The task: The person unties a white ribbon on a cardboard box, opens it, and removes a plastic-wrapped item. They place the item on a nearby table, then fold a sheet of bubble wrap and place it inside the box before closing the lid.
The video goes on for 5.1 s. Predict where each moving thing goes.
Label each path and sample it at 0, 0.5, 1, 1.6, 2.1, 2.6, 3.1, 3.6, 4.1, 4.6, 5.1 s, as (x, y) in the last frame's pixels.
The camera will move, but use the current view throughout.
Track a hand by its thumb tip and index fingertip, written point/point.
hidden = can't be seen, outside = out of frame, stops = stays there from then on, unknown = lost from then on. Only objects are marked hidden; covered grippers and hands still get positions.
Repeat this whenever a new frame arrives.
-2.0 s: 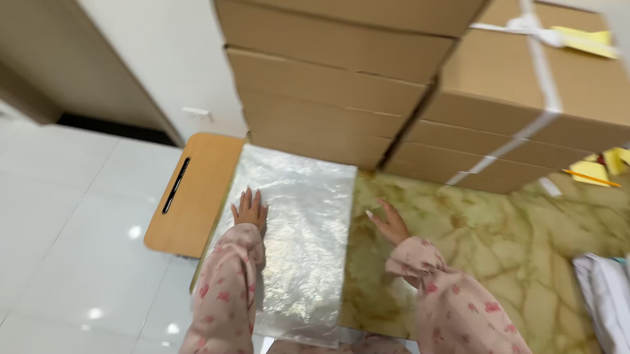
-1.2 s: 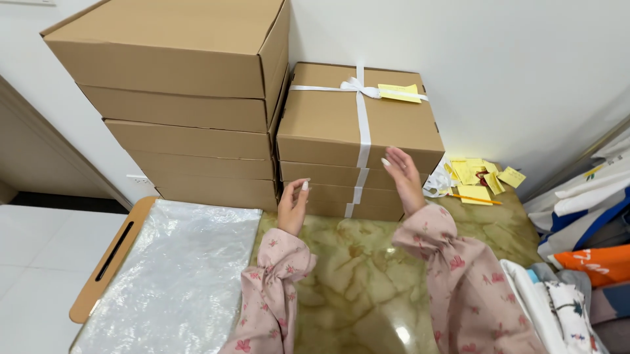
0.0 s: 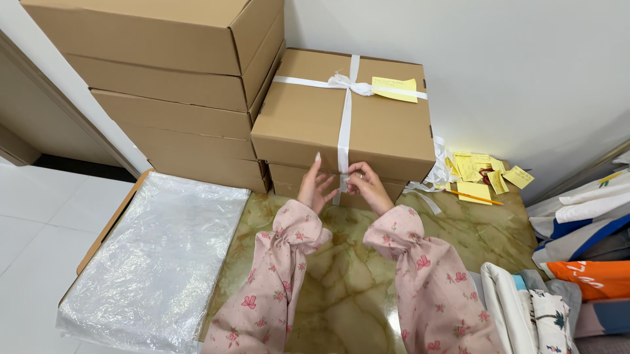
brown cardboard box with hinged lid: (346, 113) (340, 128) (339, 168) (315, 283) (320, 297) (337, 266) (334, 260) stops
yellow sticky note: (395, 89) (395, 89) (395, 89) (395, 89) (395, 89) (395, 89) (382, 252) (381, 243) (384, 243) (445, 221) (464, 195)
left hand: (319, 156)/(316, 169) (320, 159)/(302, 182) (309, 233)/(295, 229) (267, 353)/(259, 335) (296, 342)/(287, 344) (308, 315)/(303, 320) (340, 265)/(333, 256) (347, 258)/(346, 244) (353, 259)/(349, 241) (371, 245)/(368, 233) (422, 219)/(418, 213)
right hand: (347, 179)/(347, 169) (384, 181)/(372, 192) (437, 249)/(417, 242) (395, 346)/(406, 327) (392, 350)/(393, 330) (375, 308)/(378, 286) (390, 282)/(390, 264) (382, 276)/(386, 257) (391, 263)/(391, 248) (446, 256)/(454, 238) (485, 222)/(491, 213)

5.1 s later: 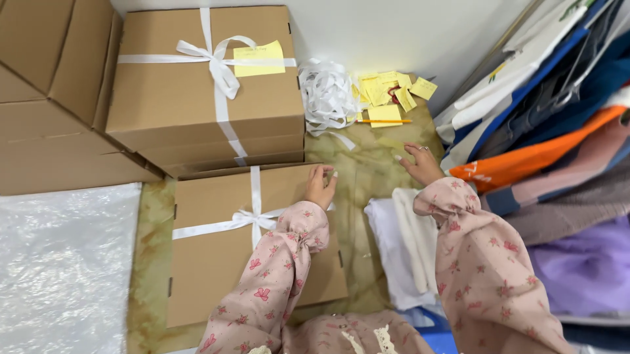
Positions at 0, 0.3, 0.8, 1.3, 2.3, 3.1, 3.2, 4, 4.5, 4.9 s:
white ribbon: (255, 219) (255, 219) (255, 219) (255, 219) (255, 231) (257, 228) (254, 228) (252, 231) (255, 231) (249, 232)
yellow sticky note: (378, 132) (387, 115) (382, 86) stops
left hand: (336, 175)/(332, 169) (338, 162)/(336, 158) (338, 159)/(336, 157) (286, 174)/(287, 172) (228, 239)/(225, 233) (218, 221)/(220, 222) (210, 222)/(211, 223) (218, 225)/(203, 214) (247, 240)/(246, 229) (226, 245)/(219, 256)
right hand: (398, 159)/(403, 147) (393, 129)/(397, 117) (381, 130)/(378, 118) (374, 140)/(370, 125) (261, 236)/(257, 225) (256, 240)/(261, 228) (254, 241)/(256, 228) (265, 240)/(260, 232) (258, 238)/(259, 237) (259, 233)/(262, 234)

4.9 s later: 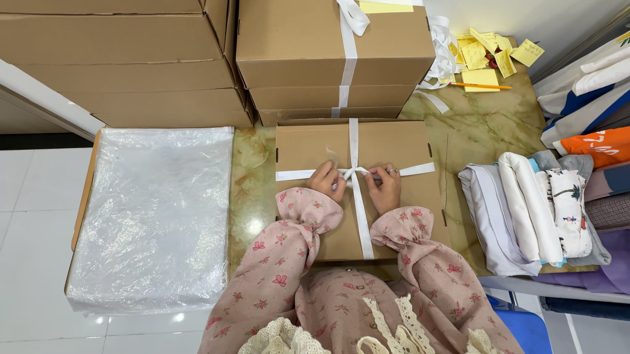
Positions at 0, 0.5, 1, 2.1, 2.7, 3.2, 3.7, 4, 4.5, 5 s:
white ribbon: (353, 171) (351, 172) (355, 168) (356, 169) (364, 166) (368, 169) (367, 166) (361, 168) (356, 171) (347, 178)
left hand: (340, 176)/(334, 185) (345, 171)/(343, 166) (346, 173)/(345, 171) (350, 181)/(347, 183) (344, 186)/(337, 189) (367, 169)/(368, 167) (365, 167)/(361, 164) (357, 170)/(354, 167) (351, 178)/(347, 172) (341, 181)/(340, 176)
right hand: (364, 172)/(368, 173) (350, 182)/(349, 172) (378, 153)/(379, 153) (394, 153)/(394, 149) (416, 148)/(415, 145) (421, 137)/(419, 129) (380, 171)/(390, 161) (369, 176)/(369, 166) (357, 181)/(359, 169) (355, 184)/(354, 177)

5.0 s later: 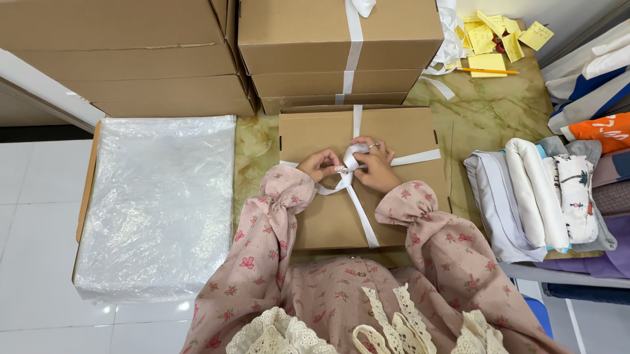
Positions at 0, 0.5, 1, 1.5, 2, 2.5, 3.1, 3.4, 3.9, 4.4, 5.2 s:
white ribbon: (348, 167) (352, 160) (350, 156) (365, 172) (357, 172) (372, 175) (370, 254) (367, 302) (363, 283) (376, 302) (413, 299)
left hand: (343, 170)/(341, 165) (315, 114)/(313, 116) (328, 139)/(312, 124) (349, 169)/(342, 168) (298, 169)/(292, 172) (290, 164)/(278, 172) (279, 241)/(273, 252) (301, 261)/(293, 270) (291, 261)/(272, 258) (300, 262)/(288, 266) (384, 253)/(393, 237)
right hand: (356, 172)/(356, 165) (395, 157)/(393, 158) (390, 163)/(395, 154) (408, 156)/(401, 154) (426, 168)/(436, 177) (465, 163)/(476, 177) (456, 239)/(460, 247) (433, 264)/(437, 268) (425, 263)/(435, 258) (430, 267)/(422, 268) (444, 273)/(436, 274)

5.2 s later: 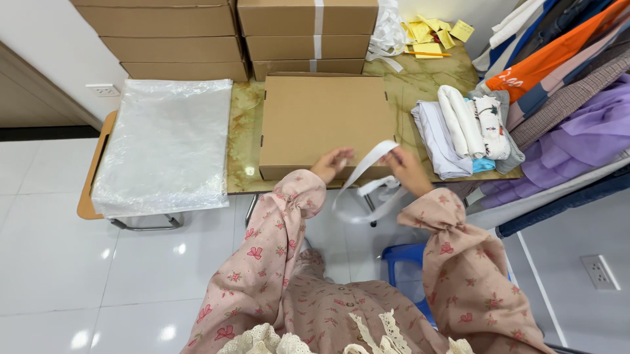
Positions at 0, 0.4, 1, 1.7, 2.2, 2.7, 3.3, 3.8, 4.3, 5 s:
brown cardboard box with hinged lid: (327, 125) (327, 125) (327, 125) (327, 125) (327, 125) (327, 125) (327, 125) (327, 125) (327, 125) (367, 108)
white ribbon: (364, 172) (402, 162) (385, 141) (446, 48) (411, 59) (421, 29) (406, 13) (400, 22) stops
left hand: (347, 162)/(353, 147) (415, 196)/(409, 185) (383, 128)/(385, 129) (401, 105)/(404, 109) (408, 43)/(411, 38) (398, 18)/(403, 18) (394, 26)/(398, 29) (377, 34)/(380, 36) (290, 95)/(278, 94) (303, 74)/(282, 84)
right hand: (386, 152)/(382, 157) (411, 141)/(407, 146) (383, 172)/(386, 126) (458, 31)/(464, 18) (411, 53)/(411, 52) (421, 21)/(426, 15) (417, 9)/outside outside (420, 92)/(426, 95) (421, 50)/(418, 83)

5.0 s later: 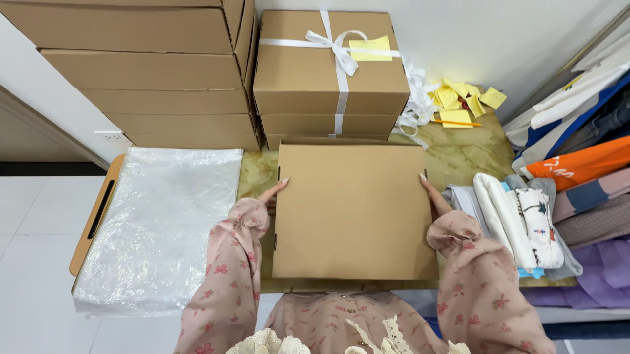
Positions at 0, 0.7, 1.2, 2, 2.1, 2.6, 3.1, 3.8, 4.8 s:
brown cardboard box with hinged lid: (354, 209) (337, 160) (317, 182) (313, 236) (314, 238) (314, 266) (315, 193) (313, 189) (313, 189)
left hand: (284, 169)/(265, 170) (261, 175)/(236, 130) (236, 197)/(215, 148) (227, 292)/(225, 275) (227, 299)/(228, 281) (199, 268)/(177, 244) (212, 116)/(193, 90) (286, 159)/(287, 152) (338, 229)/(340, 230)
right hand: (413, 167)/(412, 187) (409, 166)/(426, 135) (383, 209)/(407, 157) (412, 300)/(397, 277) (413, 307)/(399, 283) (438, 269)/(444, 250) (425, 119)/(446, 90) (356, 154)/(356, 146) (358, 255)/(355, 243)

